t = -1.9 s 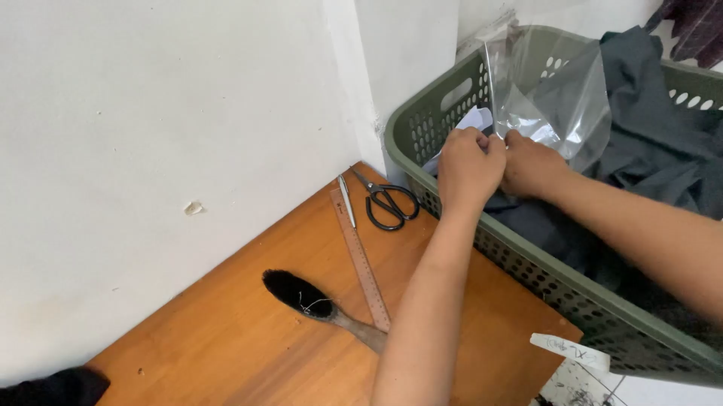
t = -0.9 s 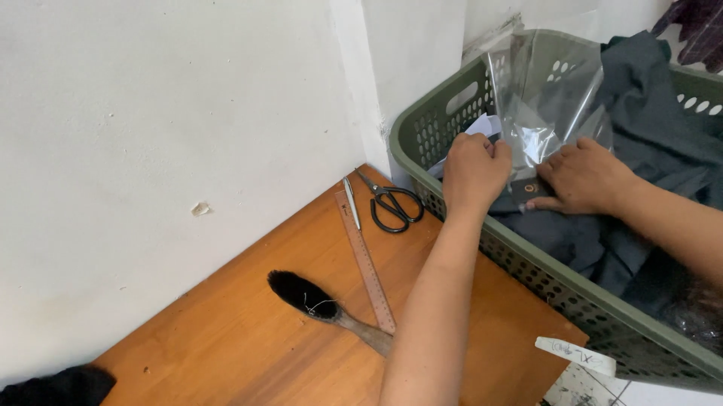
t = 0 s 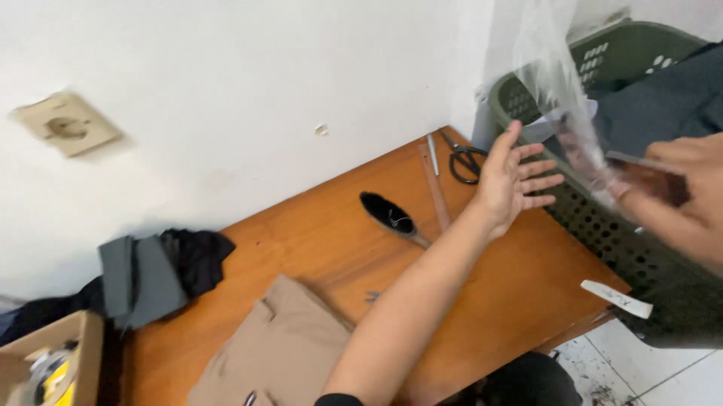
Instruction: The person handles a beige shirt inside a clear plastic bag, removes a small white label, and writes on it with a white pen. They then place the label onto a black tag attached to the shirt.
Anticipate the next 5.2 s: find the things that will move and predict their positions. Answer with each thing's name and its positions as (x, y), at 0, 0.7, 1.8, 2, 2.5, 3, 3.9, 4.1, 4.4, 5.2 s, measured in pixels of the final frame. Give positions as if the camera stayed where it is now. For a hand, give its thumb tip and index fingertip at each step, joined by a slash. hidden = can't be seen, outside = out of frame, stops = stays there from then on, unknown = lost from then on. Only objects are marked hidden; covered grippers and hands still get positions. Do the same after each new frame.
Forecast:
clear plastic bag: (565, 101) (268, 331) (261, 386) (265, 380) (273, 381) stops
black hang tag with string: (646, 180) (311, 369) outside (277, 386) (286, 402) stops
left hand: (515, 128)/(545, 146) (218, 345)/(216, 351) outside outside/(261, 399) outside outside outside outside outside outside
right hand: (614, 193)/(669, 202) (300, 396)/(301, 359) (257, 350)/(248, 349) (298, 364)/(268, 337) outside outside outside outside outside outside

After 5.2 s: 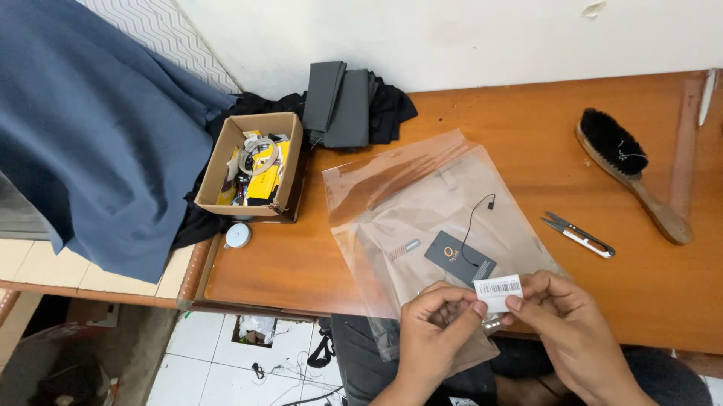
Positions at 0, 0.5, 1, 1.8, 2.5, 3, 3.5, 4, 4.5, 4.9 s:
small white barcode label: (498, 293) (499, 290) (495, 293) (503, 307) (504, 308) (501, 308) (499, 311) (501, 308) (499, 310) (649, 257)
left hand: (483, 304)/(481, 302) (486, 300)/(484, 299) (481, 299)/(479, 299) (484, 310)/(485, 309) (488, 310)/(487, 310) (485, 309)/(485, 309) (484, 311)/(484, 310) (486, 310)/(488, 303) (485, 309)/(488, 310) (479, 310)/(468, 278)
right hand: (511, 305)/(518, 305) (510, 300)/(506, 294) (503, 303)/(501, 298) (510, 318)/(503, 308) (509, 318)/(505, 305) (511, 314)/(501, 307) (511, 317)/(503, 303) (513, 315)/(506, 304) (512, 313)/(506, 306) (665, 260)/(688, 247)

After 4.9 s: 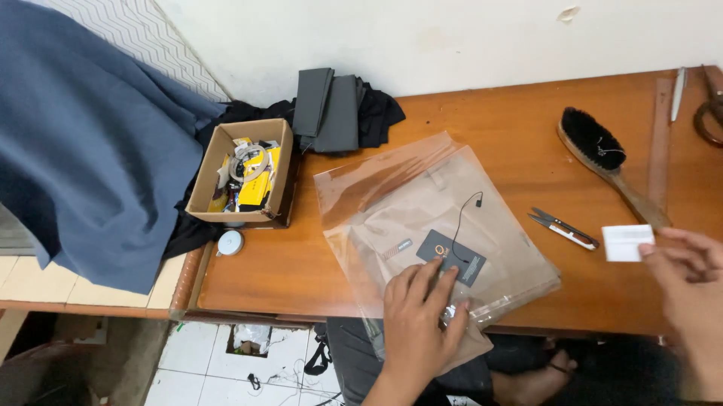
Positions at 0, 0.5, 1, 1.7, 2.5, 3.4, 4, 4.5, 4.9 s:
black hang tag with string: (451, 257) (451, 257) (451, 257) (484, 292) (479, 318) (485, 331) (475, 329) (472, 334) (474, 327)
small white barcode label: (628, 242) (658, 257) (691, 273) stops
left hand: (467, 300)/(456, 270) (472, 304)/(468, 276) (418, 301)/(408, 282) (488, 345)/(467, 286) (462, 287)/(462, 277) (480, 310)/(469, 290) (486, 324)/(471, 298) (492, 332)/(481, 312) (474, 319)/(481, 305)
right hand: (643, 245)/(664, 231) (658, 249)/(652, 241) (487, 301)/(480, 279) (496, 302)/(489, 264) (484, 317)/(477, 281) (497, 302)/(493, 293) (494, 305)/(493, 301) (497, 312)/(496, 309) (497, 315)/(496, 312)

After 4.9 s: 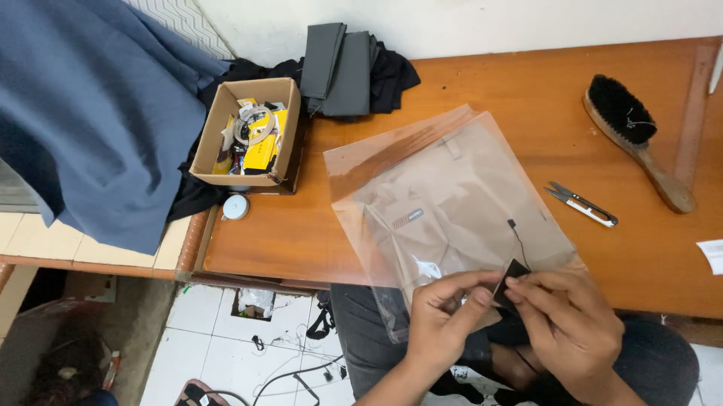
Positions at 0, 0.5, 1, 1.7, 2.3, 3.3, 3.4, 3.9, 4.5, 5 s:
black hang tag with string: (514, 289) (502, 292) (506, 288) (516, 308) (495, 304) (516, 308) (519, 305) (531, 259) (528, 261) (513, 279)
left hand: (490, 290)/(497, 276) (494, 292)/(489, 277) (475, 288)/(486, 275) (515, 300)/(506, 268) (472, 272)/(481, 269) (480, 266)/(484, 279) (481, 266)/(485, 279) (445, 235)/(454, 242) (447, 261)/(453, 252) (484, 279)/(491, 273)
right hand: (514, 287)/(513, 284) (501, 309)/(509, 293) (514, 299)/(513, 285) (524, 290)/(519, 281) (503, 302)/(494, 292) (513, 307)/(501, 292) (523, 306)/(513, 287) (546, 269)/(522, 259) (535, 274)/(520, 260) (494, 287)/(492, 281)

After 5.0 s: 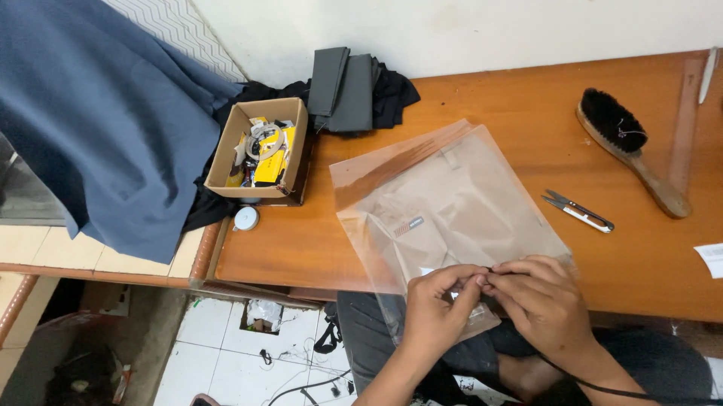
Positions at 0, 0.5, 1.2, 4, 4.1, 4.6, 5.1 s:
black hang tag with string: (508, 280) (508, 285) (594, 264) (635, 284) stops
left hand: (480, 279)/(486, 273) (490, 285)/(468, 251) (387, 363)/(364, 341) outside outside outside outside
right hand: (490, 288)/(488, 282) (493, 285)/(489, 283) (642, 228)/(638, 226) (556, 235)/(557, 230) stops

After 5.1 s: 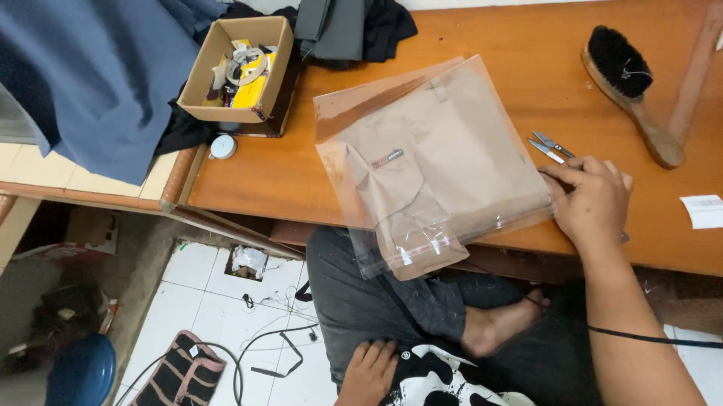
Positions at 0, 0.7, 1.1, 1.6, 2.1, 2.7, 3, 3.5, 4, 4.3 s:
black hang tag with string: (612, 229) (617, 229) (616, 228) (616, 226) (539, 207) (443, 183) (436, 162) (440, 175) stops
left hand: (399, 360)/(396, 353) (365, 374)/(374, 365) (376, 381)/(375, 382) (398, 357)/(398, 360) (393, 350)/(391, 350) (383, 338)/(385, 353) (389, 342)/(385, 356) (387, 342)/(388, 348) (375, 357)/(374, 363) (384, 389)/(381, 386)
right hand: (542, 176)/(541, 169) (543, 177)/(543, 169) (542, 177)/(542, 170) (542, 178)/(543, 170) (569, 151)/(568, 149) (399, 155)/(401, 151) (417, 133)/(410, 112) (429, 171)/(423, 158) (436, 169)/(425, 158) (435, 168)/(425, 157)

